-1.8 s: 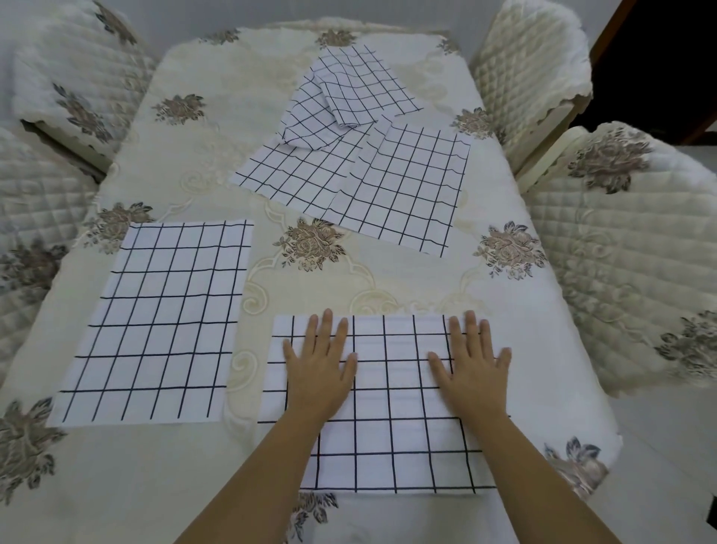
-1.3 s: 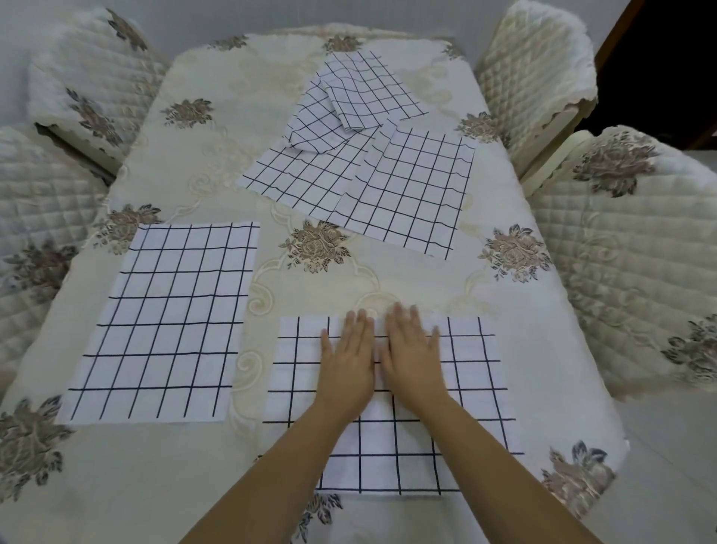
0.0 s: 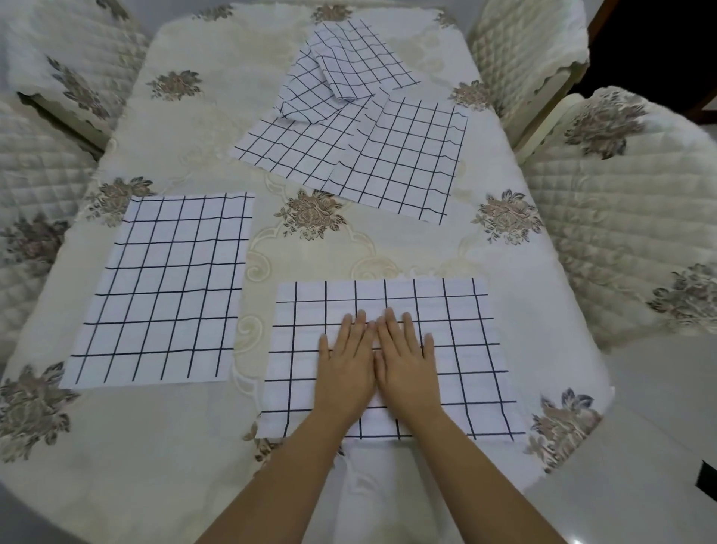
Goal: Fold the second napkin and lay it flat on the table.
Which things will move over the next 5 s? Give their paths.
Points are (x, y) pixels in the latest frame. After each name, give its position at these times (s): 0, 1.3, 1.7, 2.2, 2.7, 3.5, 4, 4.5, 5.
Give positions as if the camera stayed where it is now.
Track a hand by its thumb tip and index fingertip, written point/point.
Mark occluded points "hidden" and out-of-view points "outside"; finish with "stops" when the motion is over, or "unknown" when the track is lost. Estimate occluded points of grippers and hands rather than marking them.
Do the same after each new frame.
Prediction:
white napkin with black grid: (387, 354) (387, 354) (387, 354) (387, 354) (389, 355) (396, 364) (458, 352) (479, 318) (483, 318)
left hand: (371, 361)/(368, 331) (354, 397)/(345, 358) (310, 404)/(297, 366) (299, 385)/(291, 380) (332, 299)/(335, 281) (362, 287)/(355, 285) (387, 303)/(381, 304) (416, 325)/(423, 331) (394, 309)/(386, 317)
right hand: (378, 354)/(382, 329) (418, 391)/(428, 355) (473, 408)/(485, 364) (466, 387)/(475, 384) (433, 304)/(430, 280) (448, 281)/(439, 272) (441, 309)/(435, 280) (410, 291)/(409, 266) (419, 299)/(415, 293)

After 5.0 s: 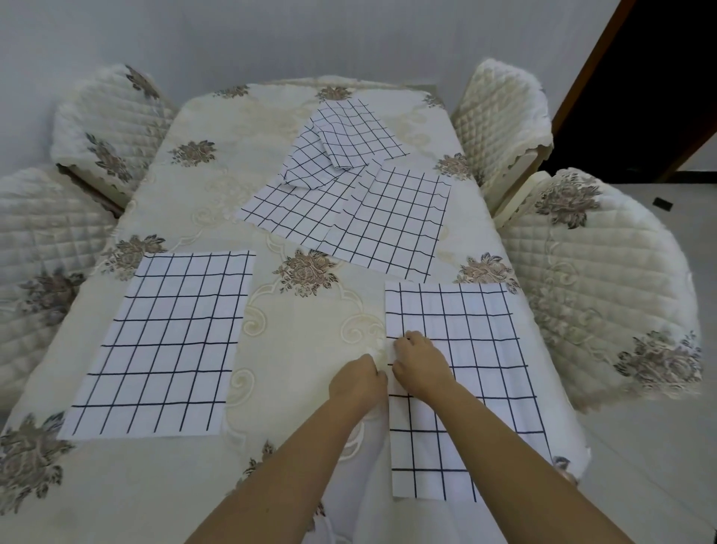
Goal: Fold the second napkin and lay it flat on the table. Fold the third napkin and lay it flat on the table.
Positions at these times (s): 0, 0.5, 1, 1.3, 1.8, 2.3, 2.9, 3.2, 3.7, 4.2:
left hand: (379, 367)/(372, 374) (343, 367)/(355, 367) (488, 411)/(510, 418) outside outside outside (684, 149)/(700, 137) (651, 147)/(654, 137) (508, 129)/(513, 118) (413, 185)/(413, 185)
right hand: (403, 357)/(400, 350) (416, 372)/(403, 362) (567, 398)/(558, 392) outside outside outside (694, 117)/(703, 113) (653, 110)/(663, 105) (524, 92)/(529, 88) (431, 126)/(428, 130)

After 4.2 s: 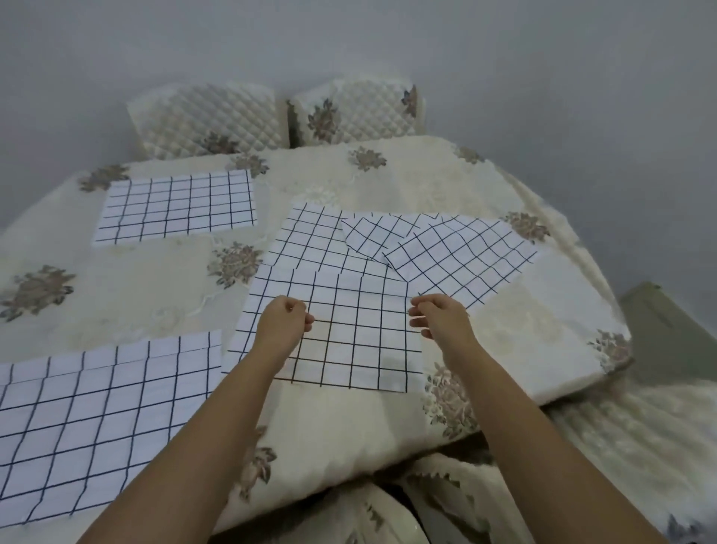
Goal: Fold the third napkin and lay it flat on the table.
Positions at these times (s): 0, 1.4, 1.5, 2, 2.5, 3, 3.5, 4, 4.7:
white napkin with black grid: (330, 301) (336, 296) (338, 298) (356, 311) (347, 315) (335, 293) (336, 246) (343, 330) (349, 337)
left hand: (298, 302)/(307, 305) (253, 274)/(254, 261) (250, 276)/(255, 259) (250, 287)/(257, 271) (252, 291)/(249, 282) (228, 263)/(228, 258) (217, 276)/(227, 274) (265, 461)/(282, 419) (325, 427)/(322, 412)
right hand: (422, 305)/(409, 302) (418, 278)/(411, 265) (422, 271)/(415, 258) (451, 258)/(438, 245) (441, 256)/(427, 242) (428, 232)/(424, 226) (436, 229)/(434, 222) (416, 364)/(420, 360) (437, 383)/(428, 369)

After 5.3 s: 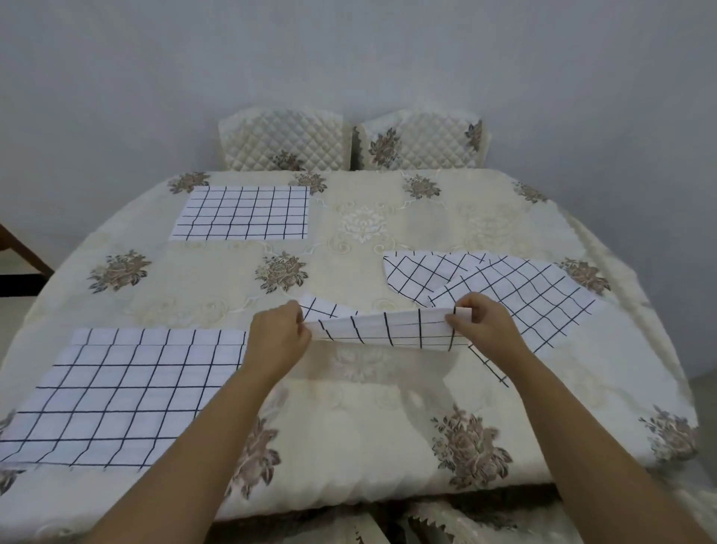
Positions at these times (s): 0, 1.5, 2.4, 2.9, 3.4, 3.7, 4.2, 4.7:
white napkin with black grid: (381, 326) (356, 366) (362, 370) (361, 376) stops
left hand: (297, 323)/(296, 322) (255, 351)/(258, 341) (275, 376)/(259, 376) (271, 381)/(253, 382) (262, 382)/(252, 383) (263, 381)/(254, 387) (265, 381)/(255, 384) (264, 387)/(257, 389)
right hand: (446, 314)/(455, 318) (448, 347)/(444, 342) (459, 389)/(469, 383) (448, 402)/(464, 397) (450, 408)/(463, 398) (450, 400)/(465, 399) (448, 392)/(465, 395) (447, 388)/(463, 393)

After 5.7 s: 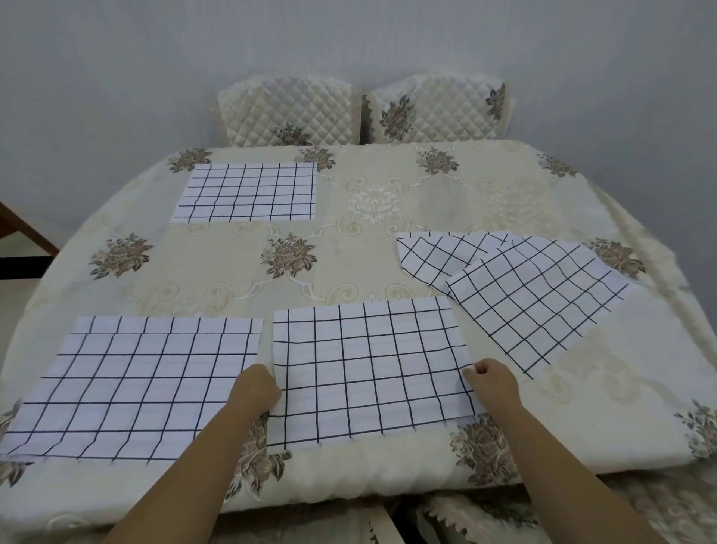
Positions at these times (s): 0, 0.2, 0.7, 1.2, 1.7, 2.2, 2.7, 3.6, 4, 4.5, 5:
left hand: (273, 388)/(270, 397) (272, 389)/(266, 393) (276, 393)/(270, 398) (276, 392)/(264, 384) (285, 390)/(298, 357) (326, 398)/(299, 379) (328, 382)/(331, 321) (344, 363)/(317, 301) (332, 347)/(307, 301) (343, 324)/(344, 297) (322, 323)/(304, 298)
right hand: (470, 373)/(481, 380) (469, 375)/(476, 381) (471, 374)/(481, 382) (471, 374)/(483, 380) (445, 388)/(447, 366) (379, 391)/(381, 349) (353, 355)/(352, 320) (370, 321)/(377, 311) (420, 317)/(430, 293) (354, 327)/(353, 318) (401, 313)/(414, 295)

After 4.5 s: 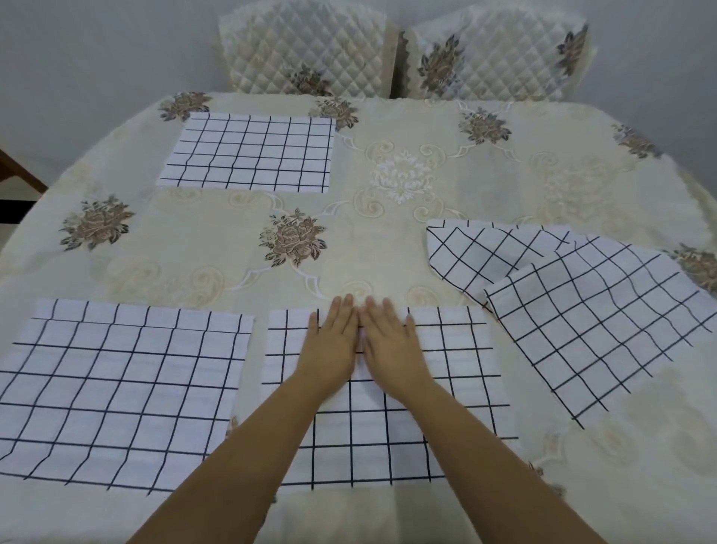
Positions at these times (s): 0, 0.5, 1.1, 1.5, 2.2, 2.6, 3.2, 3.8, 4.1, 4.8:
white napkin with black grid: (383, 393) (383, 393) (383, 393) (383, 393) (383, 393) (383, 395) (379, 398) (429, 421) (446, 446) (434, 429)
left hand: (352, 333)/(355, 299) (326, 339)/(307, 297) (354, 329)/(347, 302) (324, 345)/(308, 310) (305, 378)/(283, 346) (333, 434)/(297, 368) (369, 456)/(342, 377) (437, 494)/(416, 399) (460, 500)/(432, 402) (460, 398)/(439, 350)
right hand: (365, 340)/(364, 324) (426, 330)/(442, 302) (362, 343)/(366, 321) (423, 336)/(435, 305) (513, 383)/(513, 390) (492, 433)/(532, 448) (489, 444)/(513, 454) (555, 484)/(569, 447) (582, 506)/(591, 471) (573, 409)/(609, 435)

